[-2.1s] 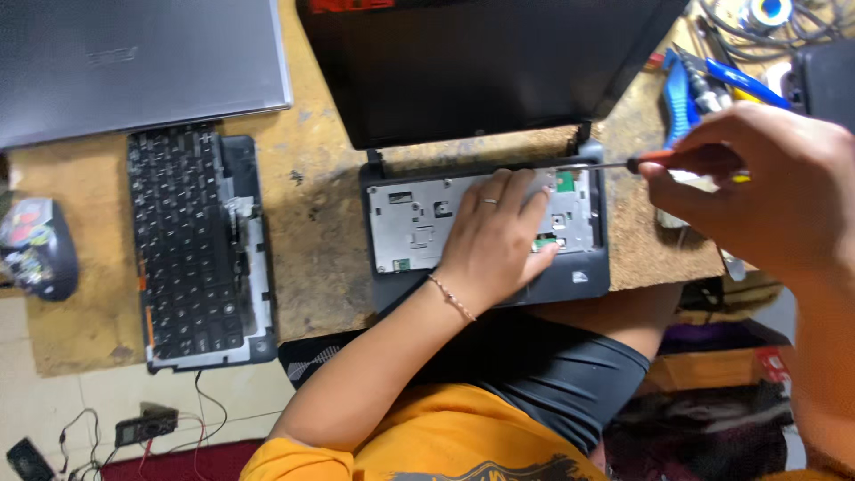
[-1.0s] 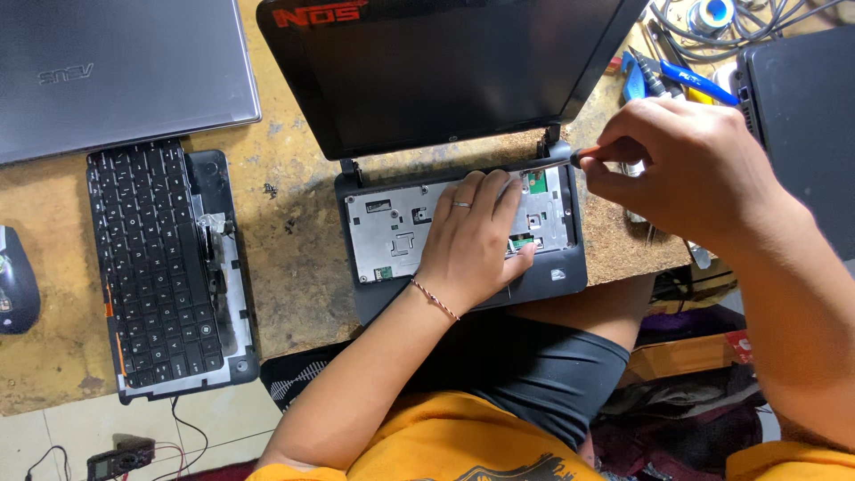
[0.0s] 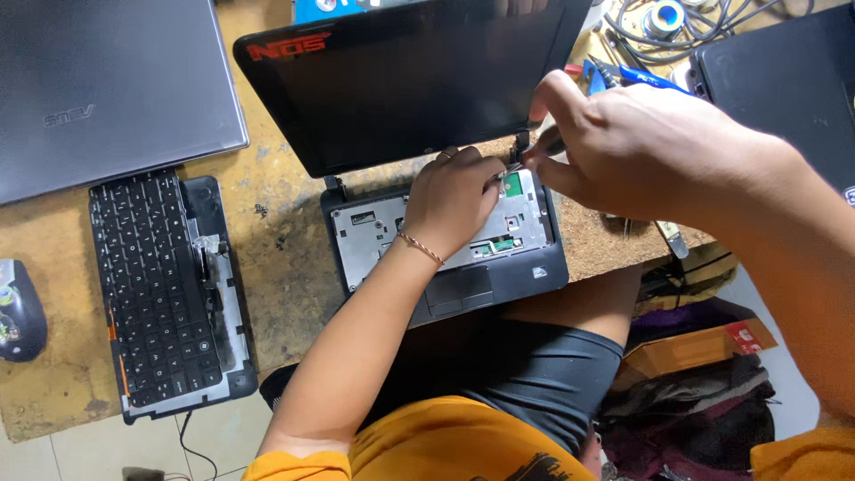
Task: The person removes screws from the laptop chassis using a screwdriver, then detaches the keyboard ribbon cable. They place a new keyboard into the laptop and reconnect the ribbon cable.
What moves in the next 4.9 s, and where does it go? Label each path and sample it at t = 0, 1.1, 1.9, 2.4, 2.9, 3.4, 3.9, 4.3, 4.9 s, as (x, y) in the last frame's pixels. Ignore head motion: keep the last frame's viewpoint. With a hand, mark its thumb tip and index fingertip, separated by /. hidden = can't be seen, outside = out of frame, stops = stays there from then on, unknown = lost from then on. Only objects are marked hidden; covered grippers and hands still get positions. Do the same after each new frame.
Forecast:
red and black handled screwdriver: (545, 146) (524, 149) (545, 139) (528, 155) (540, 139) (544, 141) (528, 158) (533, 155) (543, 153)
left hand: (497, 186)/(500, 175) (550, 189)/(532, 137) (553, 154)/(547, 77) (548, 172)/(546, 56) (557, 159)/(540, 72) (551, 162)/(540, 77) (518, 182)/(535, 115) (493, 197)/(491, 168) (499, 196)/(488, 174)
right hand: (535, 161)/(549, 113) (497, 170)/(562, 152) (517, 151)/(565, 131) (550, 146)/(581, 145) (522, 145)/(573, 116) (568, 145)/(575, 124) (530, 153)/(585, 137) (525, 143)/(590, 136) (519, 172)/(571, 131)

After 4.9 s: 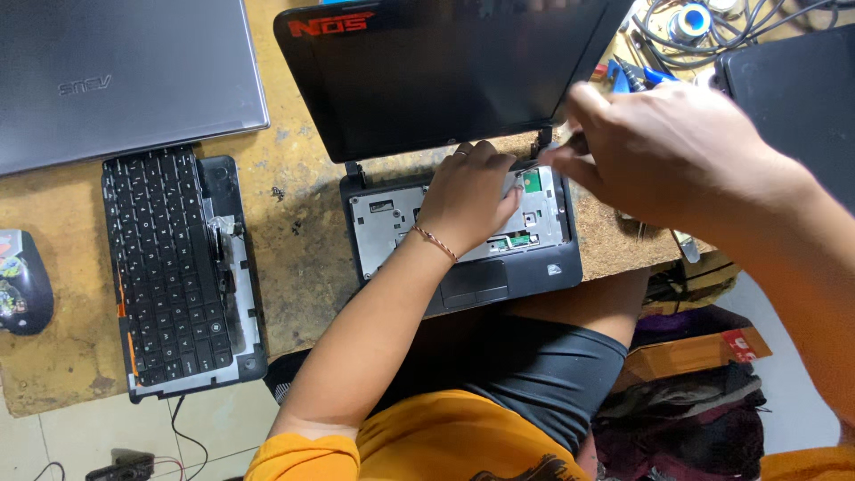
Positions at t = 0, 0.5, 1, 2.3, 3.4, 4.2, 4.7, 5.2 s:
red and black handled screwdriver: (572, 147) (565, 155) (566, 203) (543, 214) (540, 222) (541, 229) (634, 199) (602, 189)
tiny screw: hidden hidden hidden hidden (456, 200) (459, 210) (529, 161) (528, 192)
left hand: (518, 190)/(507, 167) (516, 189)/(507, 167) (332, 226)/(329, 216) (283, 212)/(289, 227) (452, 203)/(450, 184) (458, 213)/(452, 193) (512, 264)/(518, 213) (522, 249)/(519, 198)
right hand: (547, 165)/(602, 126) (558, 162)/(602, 143) (572, 213)/(596, 199) (557, 220)/(570, 214) (551, 229)/(563, 223) (549, 231)/(566, 229) (657, 198)/(675, 198) (602, 194)/(626, 182)

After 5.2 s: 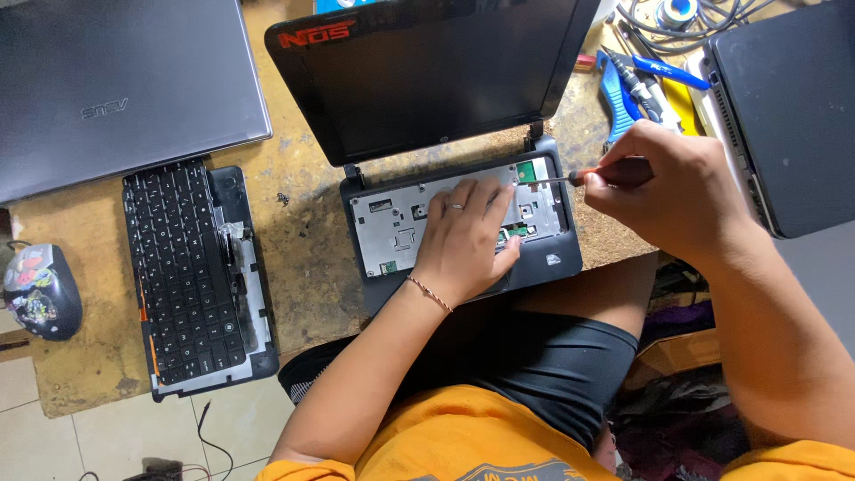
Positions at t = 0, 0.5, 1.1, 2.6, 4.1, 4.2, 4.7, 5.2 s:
red and black handled screwdriver: (588, 176) (582, 171) (570, 163) (541, 146) (560, 239) (557, 250) (541, 278) (542, 285)
left hand: (515, 241)/(509, 191) (515, 240)/(507, 191) (521, 213)/(511, 159) (556, 150)/(556, 76) (409, 251)/(413, 228) (425, 258)/(428, 248) (440, 288)/(429, 272) (446, 299)/(438, 290)
right hand: (588, 181)/(611, 168) (583, 174)/(607, 163) (546, 169)/(592, 154) (568, 159)/(547, 113) (578, 246)/(597, 240) (574, 257)/(597, 249) (561, 280)/(584, 269) (558, 284)/(584, 273)

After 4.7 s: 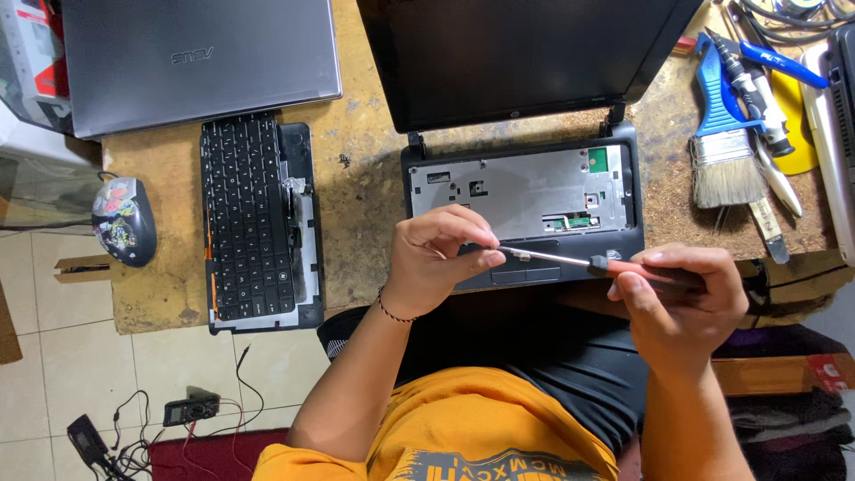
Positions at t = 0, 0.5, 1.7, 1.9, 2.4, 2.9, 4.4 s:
red and black handled screwdriver: (607, 267) (606, 275) (711, 194) (704, 190) (708, 161) (700, 171) (713, 155)
tiny screw: (498, 247) (502, 262) (628, 190) (635, 189) hidden hidden hidden
left hand: (500, 261)/(492, 243) (505, 274)/(498, 263) (612, 248)/(618, 194) (619, 238)/(625, 175) (698, 183)/(726, 81) (734, 185)/(768, 63) (702, 179)/(744, 66)
right hand: (629, 272)/(657, 264) (624, 277)/(656, 268) (715, 200)/(748, 187) (708, 210)/(730, 181) (748, 185)/(751, 149) (692, 159)/(772, 164) (716, 175)/(750, 133)

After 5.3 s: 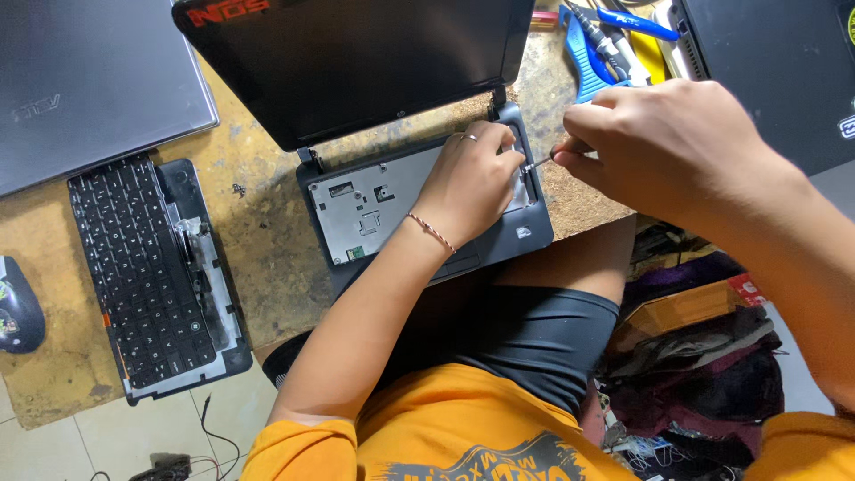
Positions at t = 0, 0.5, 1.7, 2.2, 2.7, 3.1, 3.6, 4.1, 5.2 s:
red and black handled screwdriver: (564, 152) (590, 148) (527, 239) (504, 267) (482, 262) (383, 246) (364, 248) (341, 260) (279, 275)
tiny screw: hidden hidden hidden (390, 288) (376, 279) (326, 269) (316, 272) (305, 279) hidden
left hand: (507, 172)/(504, 173) (413, 222)/(420, 196) (334, 270)/(332, 273) (393, 297)/(377, 292) (362, 305)/(345, 284) (328, 279)/(324, 263) (328, 281)/(325, 262) (335, 284)/(330, 256) (315, 270)/(246, 204)
right hand: (562, 151)/(600, 140) (580, 154)/(628, 150) (534, 247)/(551, 233) (513, 273)/(534, 255) (488, 272)/(506, 245) (386, 251)/(398, 234) (368, 252)/(374, 239) (348, 279)/(335, 241) (277, 285)/(326, 245)

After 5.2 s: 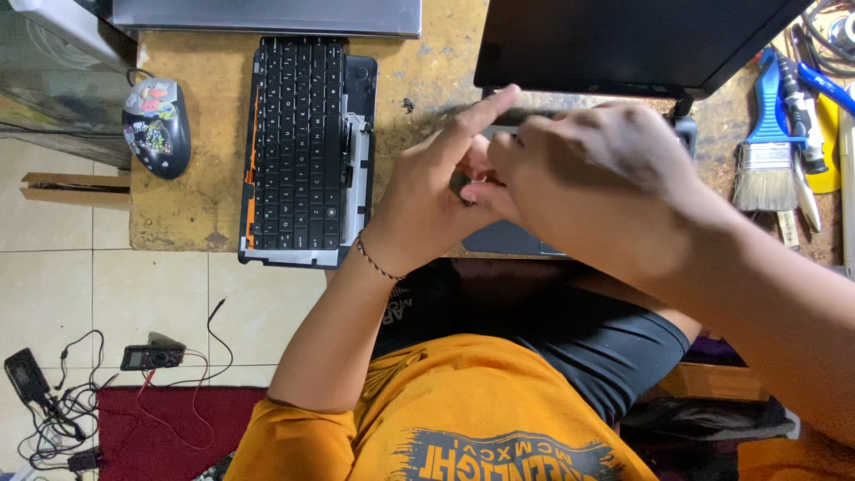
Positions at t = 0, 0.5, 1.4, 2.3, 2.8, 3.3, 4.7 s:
red and black handled screwdriver: (481, 179) (487, 190) hidden (486, 201) (486, 200) (562, 183) (751, 244)
left hand: (511, 188)/(507, 98) (497, 207)/(518, 87) (412, 132)/(425, 75) (443, 157)/(439, 165) (457, 163)/(454, 167) (465, 165)/(461, 168) (599, 235)/(599, 210)
right hand: (473, 188)/(530, 169) (509, 191)/(504, 176) (480, 191)/(515, 175) (498, 198)/(507, 182) (490, 201)/(500, 180) (557, 200)/(580, 181) (747, 262)/(808, 248)

